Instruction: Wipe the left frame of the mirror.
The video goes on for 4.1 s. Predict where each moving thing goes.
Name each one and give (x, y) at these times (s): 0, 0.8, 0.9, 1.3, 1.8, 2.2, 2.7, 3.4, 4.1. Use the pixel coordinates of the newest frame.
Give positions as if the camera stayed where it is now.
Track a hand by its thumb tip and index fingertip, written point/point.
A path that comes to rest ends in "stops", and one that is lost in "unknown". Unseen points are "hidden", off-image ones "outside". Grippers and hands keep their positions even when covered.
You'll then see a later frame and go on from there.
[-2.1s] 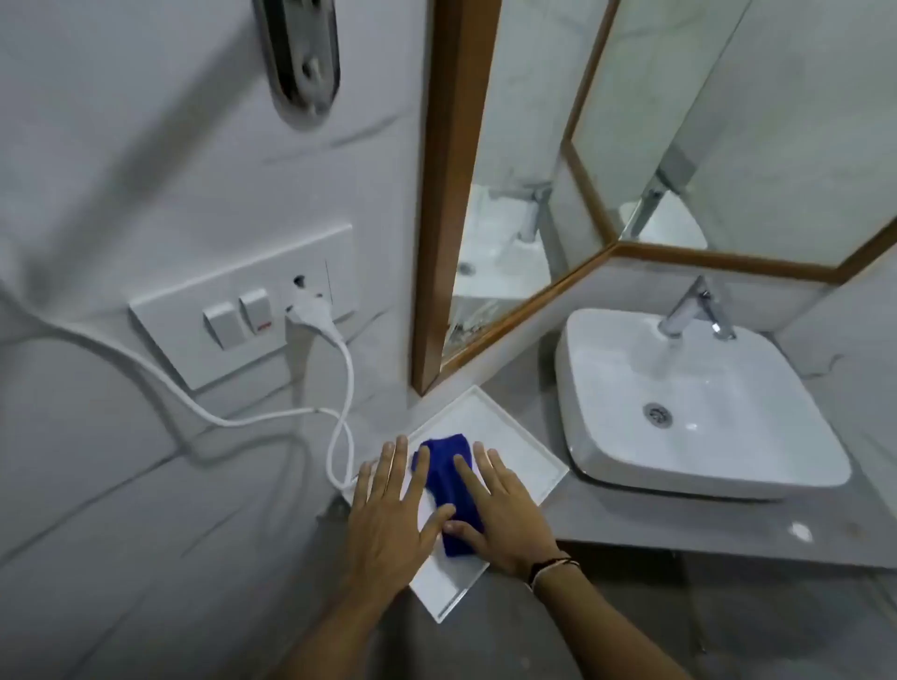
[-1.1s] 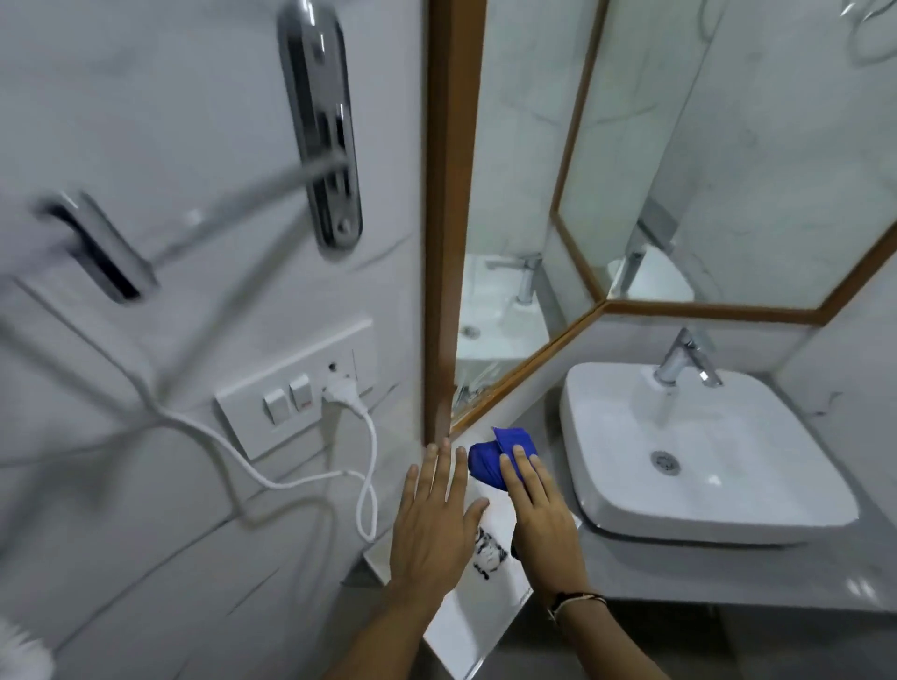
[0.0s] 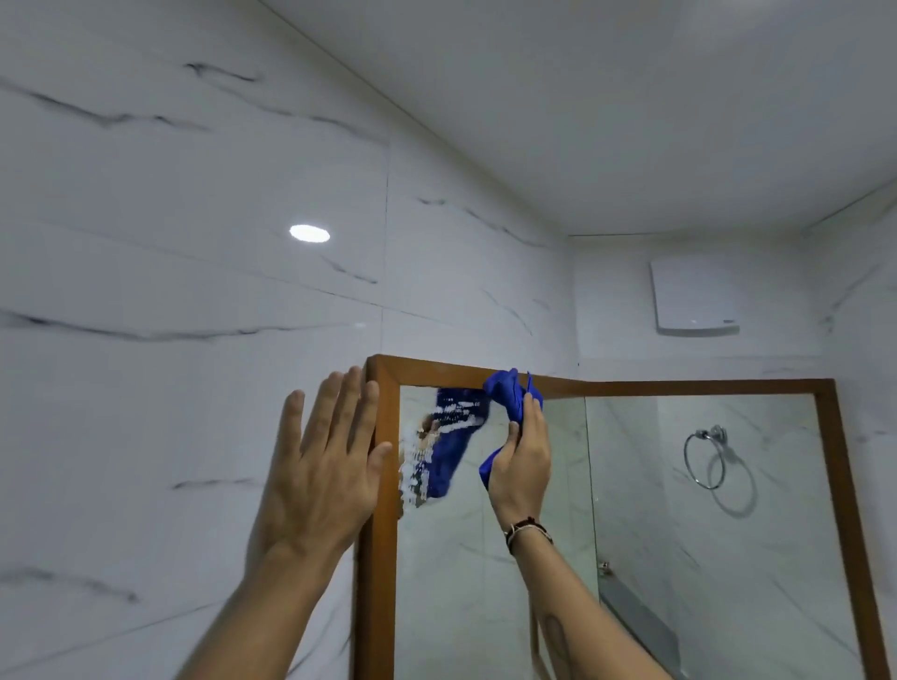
blue cloth: (510, 407) (442, 393) (436, 394) (422, 538) (424, 433) (424, 403) (420, 521) (512, 411) (449, 398)
right hand: (513, 426)/(529, 396) (422, 430)/(436, 390) (413, 433)/(426, 391) (406, 589)/(417, 533) (407, 499)/(419, 448) (407, 452)/(420, 408) (407, 582)/(415, 523) (513, 417)/(527, 394) (434, 422)/(447, 387)

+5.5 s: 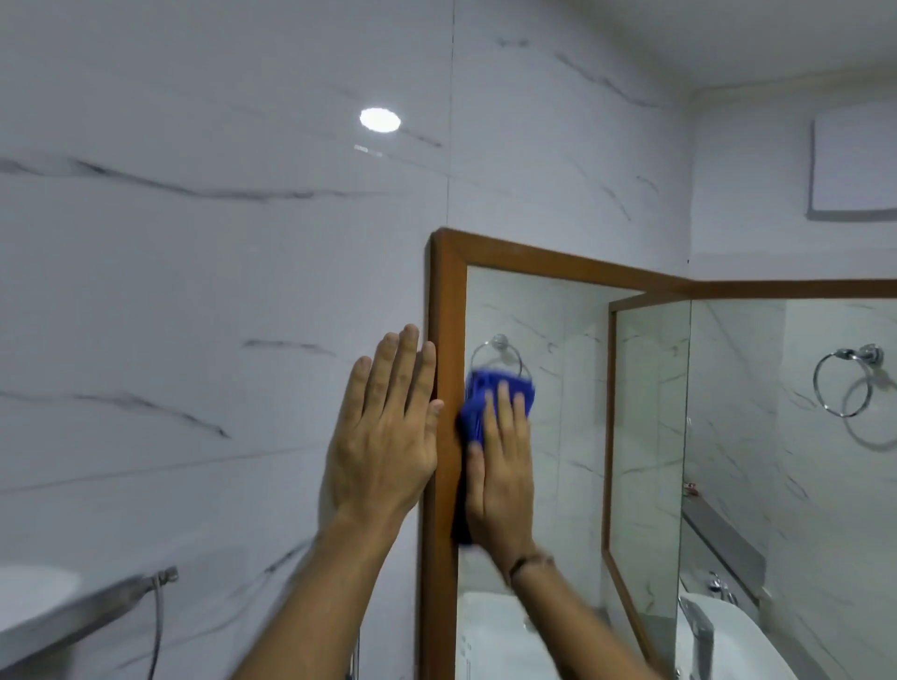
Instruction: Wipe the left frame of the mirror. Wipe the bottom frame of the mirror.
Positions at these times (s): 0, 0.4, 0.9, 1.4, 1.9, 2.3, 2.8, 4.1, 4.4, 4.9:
blue cloth: (496, 401) (485, 488) (486, 411) (488, 406) (475, 570) (487, 567) (480, 632) outside outside outside
left hand: (435, 402)/(417, 341) (433, 438)/(410, 381) (431, 438)/(408, 384) (429, 441)/(408, 388) (429, 457)/(409, 404) (434, 571)/(412, 519) (429, 596)/(407, 548) outside outside outside
right hand: (473, 439)/(493, 388) (466, 530)/(481, 479) (469, 470)/(485, 423) (470, 442)/(489, 395) (461, 624)/(475, 568) (470, 598)/(484, 543) outside/(472, 622) outside outside outside

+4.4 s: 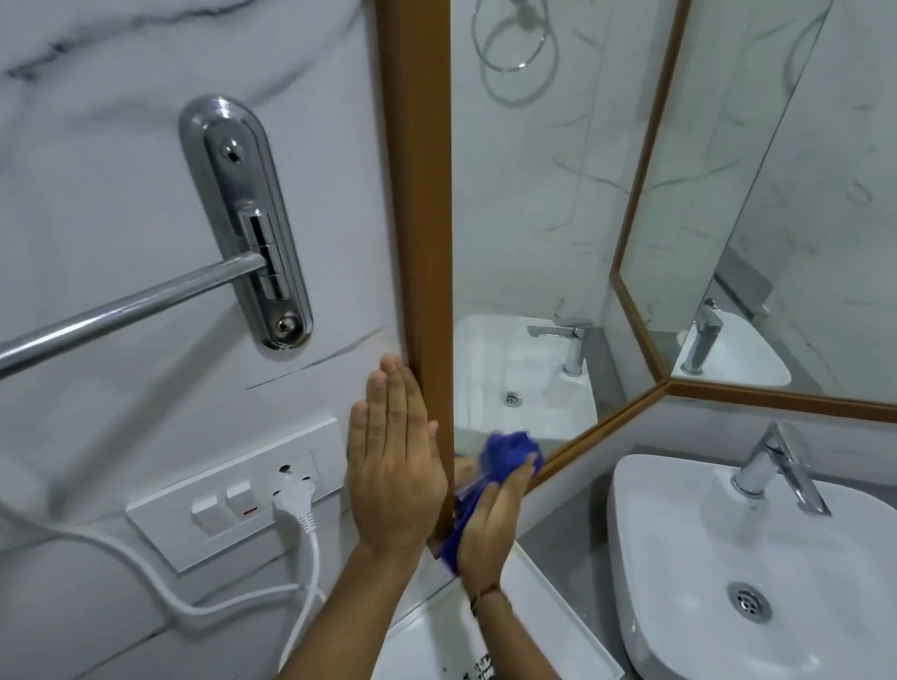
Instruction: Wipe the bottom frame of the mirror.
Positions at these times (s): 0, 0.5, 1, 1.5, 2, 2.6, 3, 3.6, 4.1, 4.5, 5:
blue cloth: (500, 470) (512, 464) (555, 438) (486, 479) (491, 326) (487, 343) (480, 423) (475, 484) (565, 438) (497, 476) (491, 358)
left hand: (425, 418)/(390, 369) (423, 425)/(390, 377) (422, 424)/(391, 376) (423, 428)/(392, 381) (417, 427)/(394, 375) (417, 431)/(394, 382) (421, 430)/(396, 381) (421, 432)/(393, 392) (425, 434)/(393, 390) (426, 437)/(394, 390) (425, 445)/(404, 390)
right hand: (514, 471)/(517, 443) (534, 444)/(547, 445) (569, 432)/(577, 425) (467, 495)/(507, 472) (463, 374)/(483, 319) (459, 391)/(477, 337) (455, 462)/(472, 414) (450, 515)/(477, 471) (567, 435)/(587, 426) (483, 482)/(523, 467) (461, 404)/(487, 352)

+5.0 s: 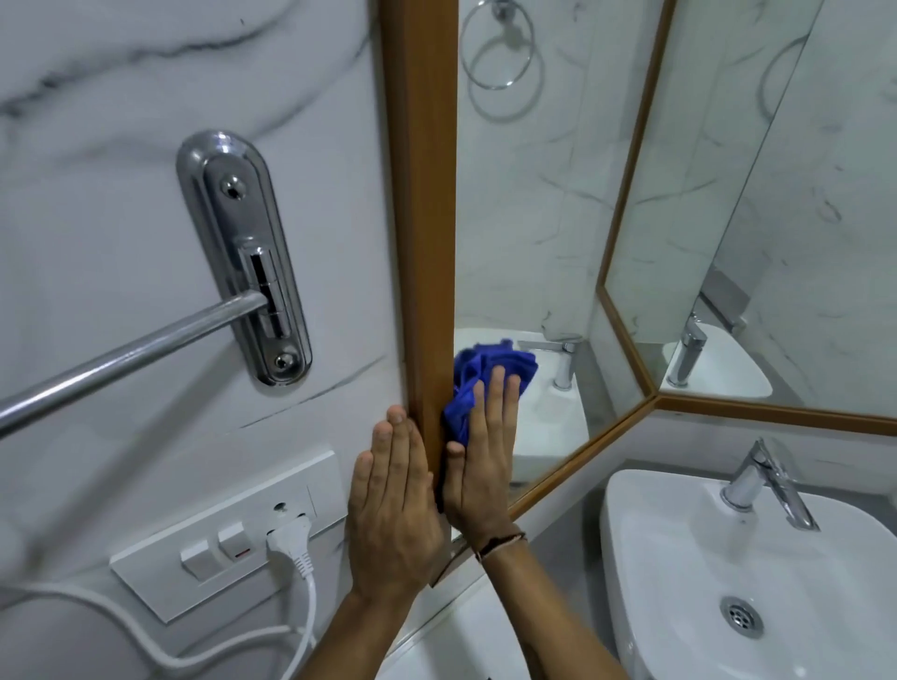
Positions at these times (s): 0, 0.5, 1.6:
blue cloth: (489, 383) (493, 316) (482, 669)
left hand: (423, 474)/(401, 419) (439, 489)/(404, 428) outside/(421, 660)
right hand: (459, 431)/(485, 377) (484, 361)/(492, 326) outside/(481, 639)

